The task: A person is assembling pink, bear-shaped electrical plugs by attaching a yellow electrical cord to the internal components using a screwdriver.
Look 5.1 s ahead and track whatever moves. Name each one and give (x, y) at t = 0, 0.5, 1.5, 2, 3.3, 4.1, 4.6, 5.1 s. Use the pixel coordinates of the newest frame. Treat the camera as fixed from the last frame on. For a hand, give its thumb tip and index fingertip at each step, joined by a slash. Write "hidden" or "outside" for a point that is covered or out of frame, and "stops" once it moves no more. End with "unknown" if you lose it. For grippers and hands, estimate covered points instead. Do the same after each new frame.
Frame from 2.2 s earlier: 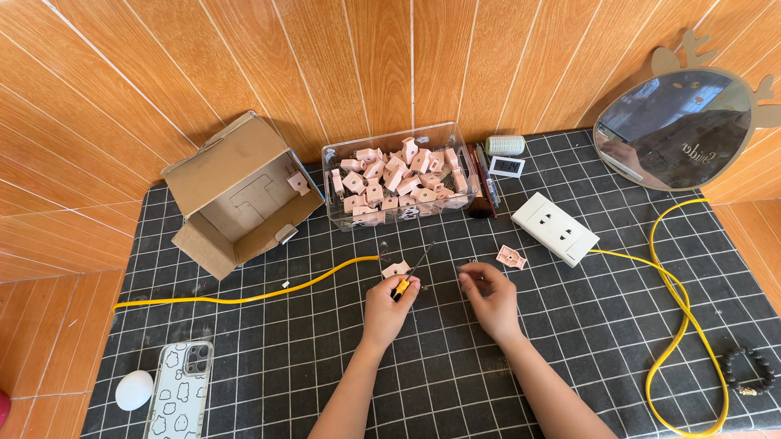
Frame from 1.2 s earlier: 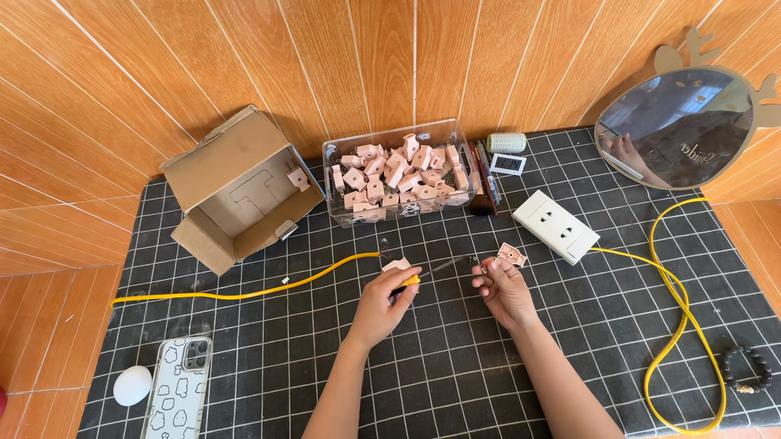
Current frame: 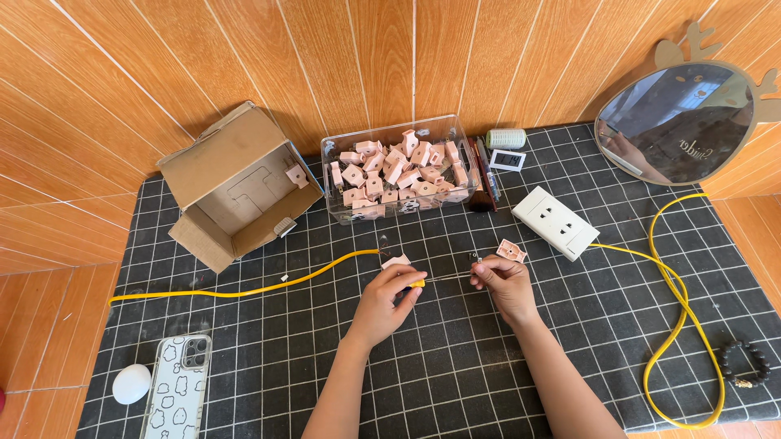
yellow-handled screwdriver: (422, 283) (420, 286) (421, 283) (421, 282) (406, 269) stops
small metal plug prong: (477, 268) (475, 266) (474, 266) (474, 266) (447, 276) stops
small metal plug prong: hidden hidden hidden hidden (416, 287) (420, 291) (436, 281) (453, 271)
left hand: (420, 289)/(428, 277) (413, 281)/(421, 279) (422, 290)/(423, 273) (423, 288)/(423, 277) (410, 275)/(408, 267) (407, 272)/(407, 267) (408, 272)/(407, 266) (409, 273)/(414, 269)
right hand: (476, 264)/(473, 267) (473, 265)/(472, 268) (473, 265)/(471, 266) (472, 265)/(470, 266) (450, 279)/(449, 277) (427, 305)/(422, 301) (438, 294)/(435, 291) (461, 268)/(458, 263)

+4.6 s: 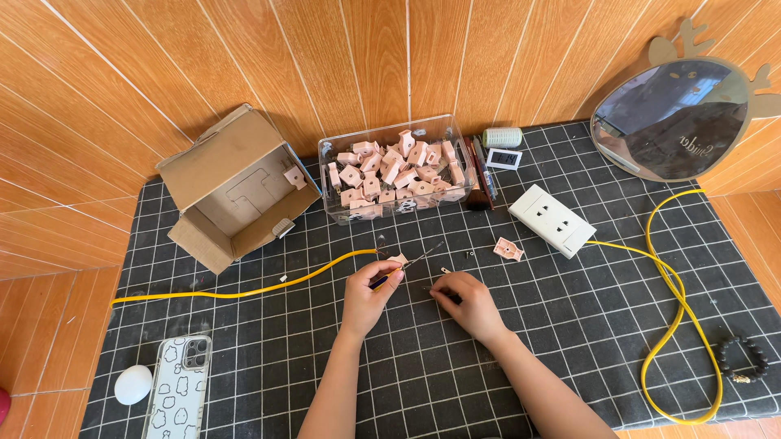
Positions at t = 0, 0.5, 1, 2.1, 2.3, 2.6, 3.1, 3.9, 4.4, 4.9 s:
yellow-handled screwdriver: (402, 268) (404, 274) (408, 279) (410, 277) (405, 278) (410, 279) (414, 285) (421, 283) stops
small metal plug prong: (434, 280) (450, 270) (470, 257) (466, 265) (465, 266) (467, 261) stops
left hand: (405, 271)/(404, 265) (406, 272)/(411, 268) (414, 286)/(414, 267) (413, 282)/(419, 275) (415, 284)/(420, 271) (406, 275)/(415, 277) (406, 273)/(415, 281) (408, 273)/(419, 279) (428, 288)/(423, 271) (418, 282)/(419, 272)
right hand: (436, 293)/(433, 290) (459, 267)/(455, 261) (483, 252)/(472, 247) (474, 258)/(471, 255) (471, 262)/(470, 258) (470, 262)/(469, 259) (472, 261)/(472, 258) stops

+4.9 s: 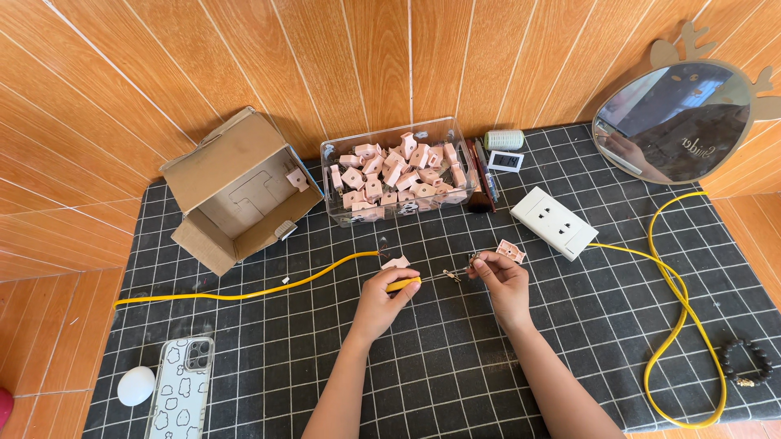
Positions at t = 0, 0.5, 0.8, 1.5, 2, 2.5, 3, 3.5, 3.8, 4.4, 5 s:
yellow-handled screwdriver: (419, 280) (412, 273) (403, 269) stops
yellow electrical cord: (250, 295) (250, 295) (250, 295) (250, 295) (244, 292) (276, 302) (281, 305) stops
small metal plug prong: (471, 262) (469, 262) (470, 262) (474, 262) (474, 262) (472, 264) (471, 273) (464, 277) (460, 280) stops
left hand: (419, 284)/(420, 273) (414, 280)/(416, 271) (409, 279)/(409, 269) (373, 265)/(374, 254) (370, 260)/(372, 246) (436, 287)/(440, 274) (438, 292)/(443, 280) (436, 288)/(443, 277) (435, 287)/(444, 277) (433, 289)/(441, 283) (439, 295)/(436, 294)
right hand: (477, 261)/(477, 258) (477, 259)/(476, 258) (477, 260)/(477, 259) (482, 258)/(481, 257) (481, 261)/(482, 259) (479, 264)/(476, 260) (480, 265)/(478, 258) (470, 272)/(468, 267) (467, 273)/(464, 269) (464, 275)/(460, 273) (459, 273)/(457, 271)

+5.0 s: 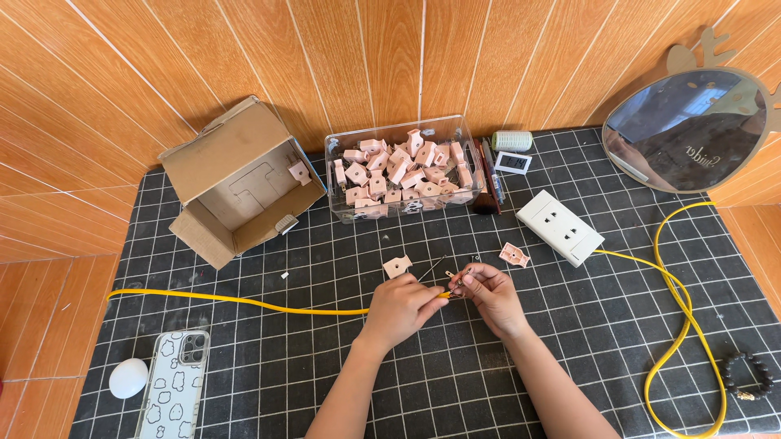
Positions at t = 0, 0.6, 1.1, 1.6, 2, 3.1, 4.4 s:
yellow-handled screwdriver: (425, 274) (417, 292) (395, 266) (395, 290) (399, 291) (411, 287) (415, 301)
left hand: (443, 298)/(441, 296) (409, 301)/(406, 290) (390, 269)/(386, 261) (398, 283)/(398, 276) (402, 284)/(402, 278) (403, 284)/(408, 281) (401, 284)/(416, 275)

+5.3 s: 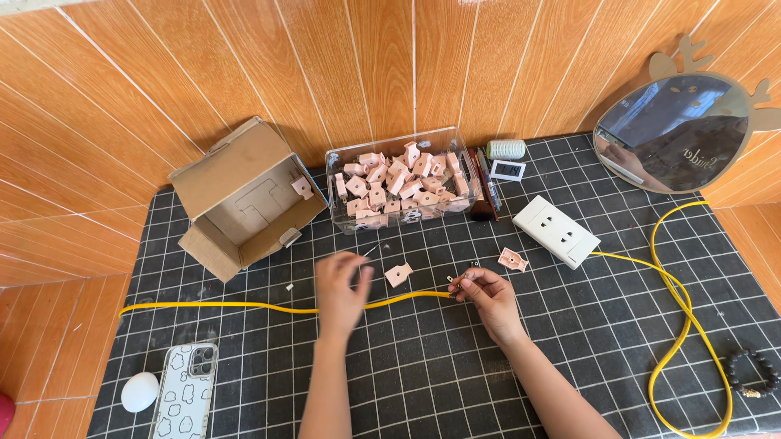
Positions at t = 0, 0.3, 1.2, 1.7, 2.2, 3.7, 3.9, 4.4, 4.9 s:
yellow electrical cord: (284, 309) (287, 316) (283, 325) (287, 329) (288, 330) (288, 330) (286, 319) (286, 312) (287, 328)
small metal plug prong: (461, 282) (464, 284) (450, 255) (459, 263) (460, 261) (455, 257) (459, 260) (455, 266) (450, 265)
left hand: (367, 273)/(367, 264) (434, 307)/(437, 299) (430, 292)/(433, 286) (432, 294)/(434, 287) (436, 296)/(439, 288) (434, 292)/(436, 287) (431, 290)/(434, 286) (430, 295)/(432, 282) (438, 292)/(442, 286)
right hand: (464, 279)/(462, 277) (466, 280)/(464, 279) (454, 288)/(455, 280) (476, 269)/(474, 267) (475, 272)/(470, 266) (468, 275)/(466, 271) (468, 276)/(465, 271) (464, 280)/(459, 274) (459, 288)/(454, 278)

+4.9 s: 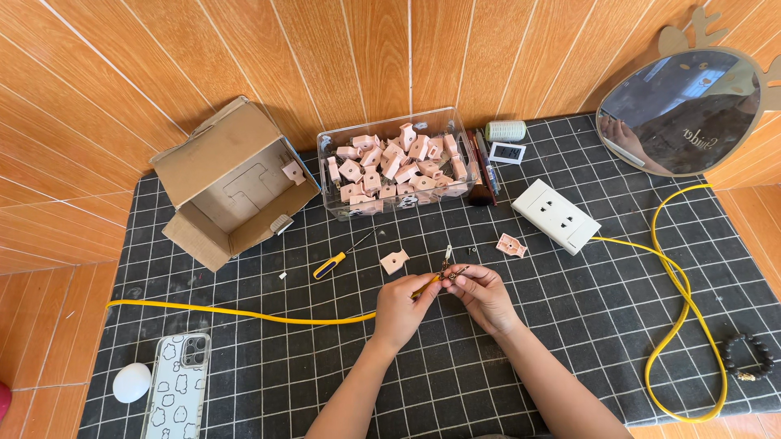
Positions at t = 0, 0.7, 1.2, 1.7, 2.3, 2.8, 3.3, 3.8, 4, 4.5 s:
yellow-handled screwdriver: (339, 256) (339, 256) (339, 256) (339, 256) (339, 256) (339, 255) (391, 270) (395, 280) stops
yellow electrical cord: (281, 320) (281, 324) (280, 324) (281, 324) (279, 313) (278, 299) stops
left hand: (436, 282)/(440, 276) (437, 283)/(438, 276) (439, 284)/(439, 280) (441, 285)/(441, 281) (435, 278)/(436, 272) (339, 263)/(339, 247) (392, 285)/(385, 267) (392, 278)/(392, 274) (390, 279)/(392, 276) (394, 285)/(398, 277)

